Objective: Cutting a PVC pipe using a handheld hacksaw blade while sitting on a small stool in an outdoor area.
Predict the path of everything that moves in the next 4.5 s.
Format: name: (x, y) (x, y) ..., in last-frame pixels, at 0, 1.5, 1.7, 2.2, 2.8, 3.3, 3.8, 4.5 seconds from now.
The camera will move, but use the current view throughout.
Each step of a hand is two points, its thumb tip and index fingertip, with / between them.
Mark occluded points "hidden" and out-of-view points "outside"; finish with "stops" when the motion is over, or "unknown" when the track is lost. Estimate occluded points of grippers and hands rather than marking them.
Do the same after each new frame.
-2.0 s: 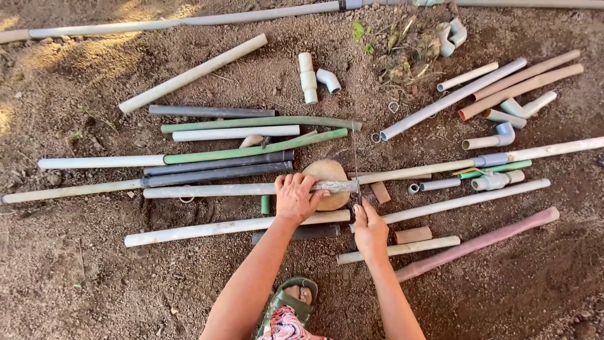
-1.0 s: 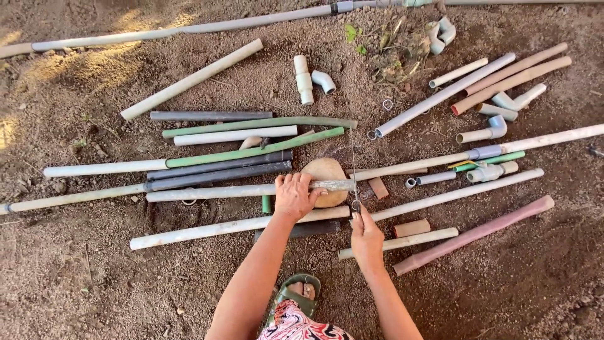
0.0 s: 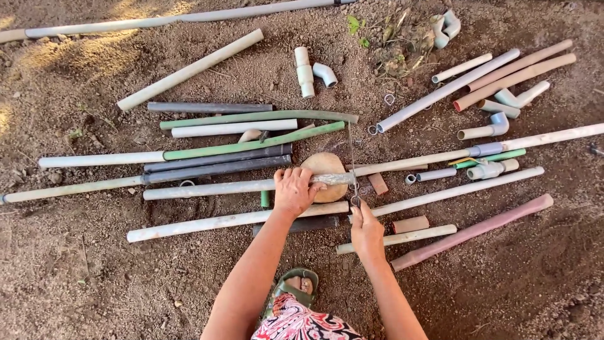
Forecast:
hacksaw with dark handle: (354, 172) (364, 232) (361, 214) (353, 173) (359, 214) (355, 187) (361, 221) (359, 218)
right hand: (355, 214)/(356, 205) (370, 272)/(374, 261) (363, 250)/(370, 240) (353, 213)/(352, 210) (362, 250)/(365, 239) (353, 225)/(354, 219) (369, 260)/(372, 246) (365, 258)/(368, 251)

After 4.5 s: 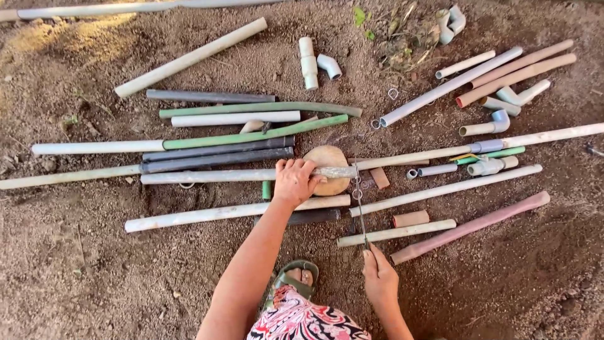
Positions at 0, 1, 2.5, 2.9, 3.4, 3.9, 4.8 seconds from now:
hacksaw with dark handle: (361, 214) (356, 177) (358, 230) (360, 229) (351, 162) (360, 225) (354, 204)
right hand: (367, 253)/(369, 247) (357, 217)/(357, 209) (365, 272)/(369, 251) (367, 273)/(370, 250) (355, 195)/(356, 186) (365, 264)/(367, 252) (357, 245)/(361, 229)

